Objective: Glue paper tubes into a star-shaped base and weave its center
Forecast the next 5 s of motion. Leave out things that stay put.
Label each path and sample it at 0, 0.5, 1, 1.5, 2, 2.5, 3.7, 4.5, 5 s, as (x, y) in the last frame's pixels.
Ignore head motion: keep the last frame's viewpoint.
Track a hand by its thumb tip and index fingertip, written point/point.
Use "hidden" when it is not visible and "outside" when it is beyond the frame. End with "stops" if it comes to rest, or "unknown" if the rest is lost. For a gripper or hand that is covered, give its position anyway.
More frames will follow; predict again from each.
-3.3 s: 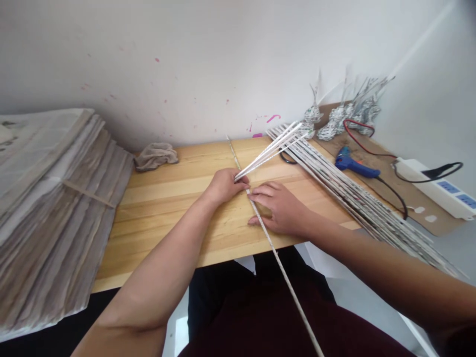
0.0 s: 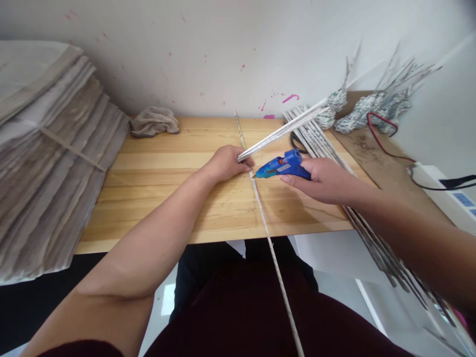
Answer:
blue hot glue gun: (285, 167) (284, 167) (285, 166) (290, 165) (378, 153) (380, 164) (376, 166) stops
long rolled paper tube: (252, 178) (252, 177) (252, 177) (252, 177) (264, 171) stops
bunch of folded paper tubes: (282, 130) (283, 129) (283, 130) (282, 130) (267, 107) (235, 97) (262, 80) (263, 86) (265, 88)
left hand: (250, 171)/(252, 167) (250, 171)/(252, 167) (249, 171)/(252, 167) (249, 171)/(252, 166) (255, 146)/(252, 153) (247, 125)/(248, 141) (263, 147)/(260, 145) (258, 153)/(255, 153) (258, 155)/(255, 153)
right hand: (282, 178)/(299, 184) (282, 178)/(298, 182) (282, 178)/(295, 180) (288, 176)/(302, 180) (365, 162)/(370, 149) (379, 172)/(381, 152) (256, 164)/(260, 170) (265, 163)/(265, 163) (266, 163)/(266, 163)

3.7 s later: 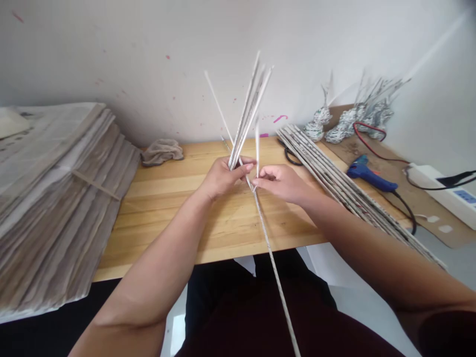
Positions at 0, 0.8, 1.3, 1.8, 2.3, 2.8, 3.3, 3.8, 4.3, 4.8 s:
bunch of folded paper tubes: (248, 114) (250, 118) (252, 118) (254, 120) (257, 121) (258, 122) (263, 124) (268, 129) (270, 129) (254, 141)
left hand: (257, 167)/(254, 165) (254, 172)/(251, 172) (254, 174)/(252, 172) (255, 175)/(253, 173) (257, 176)/(254, 174) (256, 176)/(254, 175) (257, 177)/(254, 176) (256, 178)/(255, 177) (256, 178)/(255, 178) (251, 186)/(249, 183)
right hand: (253, 182)/(258, 186) (262, 180)/(261, 180) (263, 180)/(263, 180) (264, 180)/(264, 180) (264, 181)/(263, 181) (265, 182)/(264, 180) (261, 185)/(264, 182) (268, 173)/(277, 180) (269, 186)/(263, 188) (267, 187)/(263, 189)

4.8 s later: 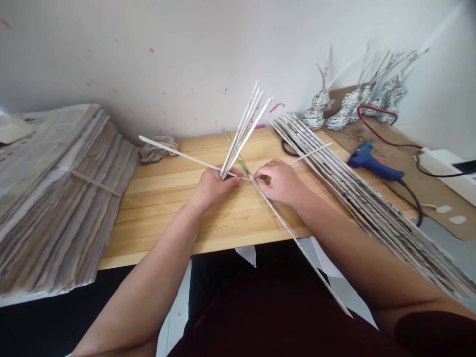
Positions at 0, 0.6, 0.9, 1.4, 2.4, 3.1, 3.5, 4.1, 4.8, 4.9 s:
blue hot glue gun: (370, 162) (370, 162) (370, 162) (370, 162) (370, 162) (370, 162) (370, 162) (367, 159) (319, 150) (289, 162)
long rolled paper tube: (253, 181) (254, 181) (256, 182) (255, 181) (248, 181) (243, 189) stops
bunch of folded paper tubes: (242, 133) (272, 150) (284, 173) (285, 175) (252, 160) (244, 167) (238, 161) (238, 160) (242, 163) (241, 164)
long rolled paper tube: (252, 180) (251, 181) (252, 181) (253, 180) (246, 181) (242, 188) stops
left hand: (241, 179)/(241, 176) (239, 182)/(249, 180) (236, 189)/(254, 182) (238, 188)/(256, 181) (217, 186)/(231, 181) (208, 194)/(220, 183) (206, 192)/(216, 178) (208, 192)/(218, 180) stops
right hand: (260, 180)/(256, 182) (260, 179)/(256, 183) (260, 180)/(257, 183) (260, 178)/(260, 182) (256, 180)/(250, 184) (250, 192)/(246, 195) (260, 188)/(255, 190) (379, 175)/(372, 166) (316, 171)/(320, 169) (286, 183)/(296, 181)

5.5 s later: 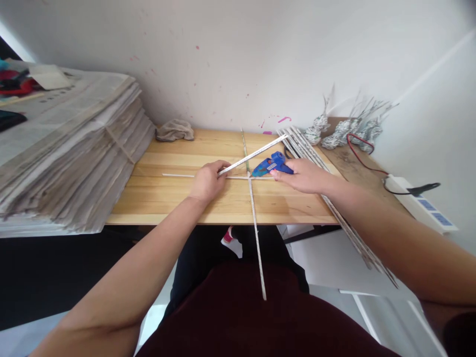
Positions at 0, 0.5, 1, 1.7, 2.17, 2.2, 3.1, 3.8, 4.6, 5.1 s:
blue hot glue gun: (273, 165) (272, 166) (272, 166) (271, 165) (273, 166) (273, 165) (362, 170) (358, 174) stops
bunch of folded paper tubes: (252, 155) (253, 155) (253, 154) (252, 155) (253, 155) (253, 155) (216, 123) (221, 155) (245, 134) (239, 121)
left hand: (225, 173)/(230, 167) (225, 173)/(231, 169) (226, 173)/(231, 169) (227, 173)/(231, 169) (227, 172)/(231, 169) (227, 172)/(231, 170) (222, 159)/(229, 160) (230, 164)/(239, 163) (257, 160)/(252, 166) (250, 155)/(247, 156)
right hand: (270, 173)/(283, 182) (269, 174)/(282, 180) (270, 174)/(282, 180) (267, 173)/(277, 178) (267, 173)/(277, 179) (267, 173)/(277, 178) (358, 175)/(364, 166) (326, 174)/(326, 178) (258, 176)/(261, 179) (260, 169)/(261, 170)

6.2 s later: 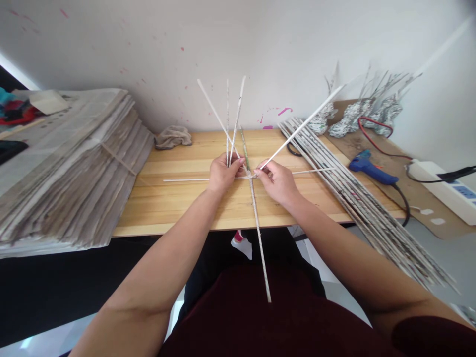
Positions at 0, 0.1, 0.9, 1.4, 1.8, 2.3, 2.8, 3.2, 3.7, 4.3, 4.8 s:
bunch of folded paper tubes: (233, 127) (233, 127) (234, 126) (233, 128) (233, 131) (231, 133) (210, 145) (236, 121) (252, 127) (213, 154) (212, 156)
left hand: (246, 159)/(242, 160) (246, 159)/(242, 160) (246, 159)/(243, 160) (245, 161)/(242, 161) (245, 161)/(241, 162) (244, 161)/(240, 163) (224, 150)/(228, 154) (237, 154)/(240, 158) (243, 161)/(247, 163) (220, 154)/(237, 153) (228, 163)/(238, 165)
right hand: (256, 171)/(257, 171) (256, 171)/(257, 171) (253, 175)/(252, 176) (253, 175)/(249, 178) (261, 181)/(260, 174) (263, 185)/(251, 185) (260, 180)/(249, 182) (260, 181)/(248, 182) (265, 183)/(249, 180) (263, 183)/(249, 180) (263, 184)/(252, 182)

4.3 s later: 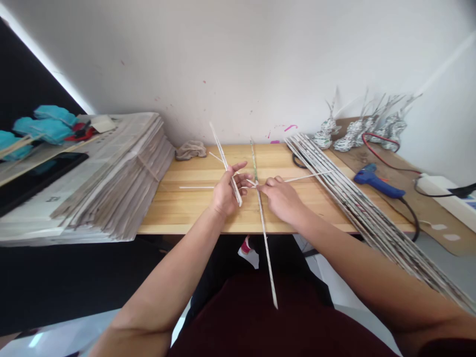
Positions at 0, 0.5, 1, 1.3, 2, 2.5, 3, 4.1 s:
blue hot glue gun: (375, 179) (375, 179) (375, 179) (372, 176) (390, 146) (283, 170) (279, 173) (278, 175)
bunch of folded paper tubes: (226, 165) (225, 167) (222, 166) (229, 165) (231, 166) (248, 159) (248, 158) (243, 157)
left hand: (232, 165)/(246, 164) (239, 172)/(247, 175) (245, 180)/(248, 183) (246, 182)/(249, 185) (245, 183)/(250, 188) (246, 184)/(251, 194) (248, 184)/(251, 194) (243, 182)/(252, 192)
right hand: (269, 192)/(257, 189) (269, 193)/(260, 191) (295, 187)/(290, 188) (380, 184)/(380, 172) (372, 156)/(380, 153) (281, 180)/(287, 185) (277, 183)/(287, 186) (276, 184)/(287, 185)

